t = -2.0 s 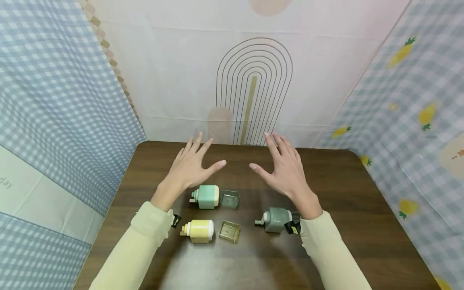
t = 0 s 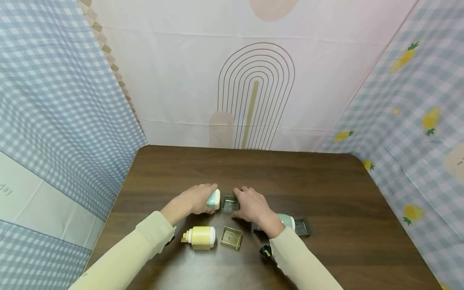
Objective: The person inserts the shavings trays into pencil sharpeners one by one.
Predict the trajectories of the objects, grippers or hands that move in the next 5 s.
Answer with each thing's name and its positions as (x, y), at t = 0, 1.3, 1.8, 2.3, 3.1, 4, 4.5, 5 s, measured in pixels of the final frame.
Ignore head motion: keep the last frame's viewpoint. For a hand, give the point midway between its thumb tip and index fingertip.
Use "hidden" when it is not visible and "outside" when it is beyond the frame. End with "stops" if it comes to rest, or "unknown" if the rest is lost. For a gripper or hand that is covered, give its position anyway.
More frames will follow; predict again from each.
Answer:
right hand: (234, 203) (227, 204) (229, 204) (225, 205) (224, 206) (221, 206) stops

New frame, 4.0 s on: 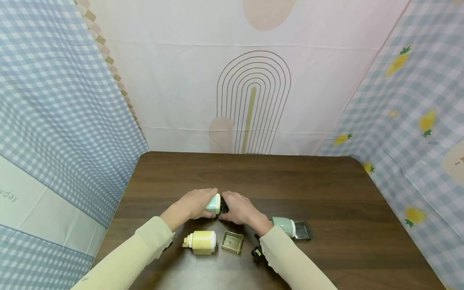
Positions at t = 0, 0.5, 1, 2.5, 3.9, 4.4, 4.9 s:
left hand: (217, 207) (217, 207) (217, 207) (218, 206) (214, 248) (211, 244) (213, 240)
right hand: (221, 210) (220, 209) (220, 210) (218, 208) (235, 244) stops

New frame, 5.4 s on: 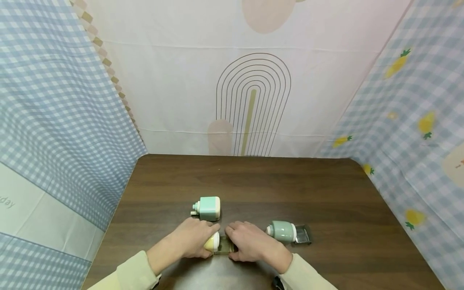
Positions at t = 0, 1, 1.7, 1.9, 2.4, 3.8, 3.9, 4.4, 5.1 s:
right hand: (231, 247) (228, 246) (224, 246) (224, 246) (223, 248) (218, 247) (218, 247) (216, 245) (215, 244)

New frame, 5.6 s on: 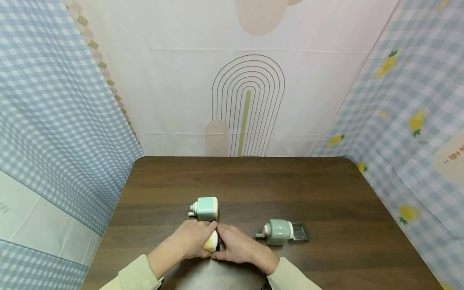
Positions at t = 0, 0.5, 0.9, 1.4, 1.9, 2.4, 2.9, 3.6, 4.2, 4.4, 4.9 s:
left hand: (213, 243) (215, 244) (225, 216) (235, 188) (242, 183) (266, 203) (290, 228) (287, 234) stops
right hand: (212, 242) (216, 243) (230, 221) (251, 188) (263, 182) (282, 192) (296, 208) (302, 232) (296, 235) (294, 236) (292, 234)

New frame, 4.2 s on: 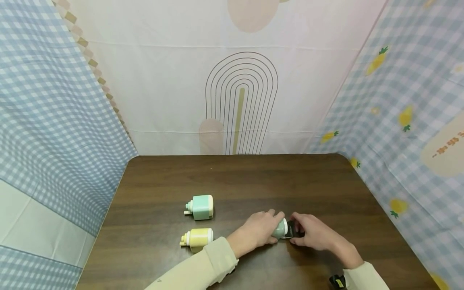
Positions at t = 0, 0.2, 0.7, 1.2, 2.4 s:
right hand: (291, 232) (289, 232) (287, 231) (284, 232) (279, 232)

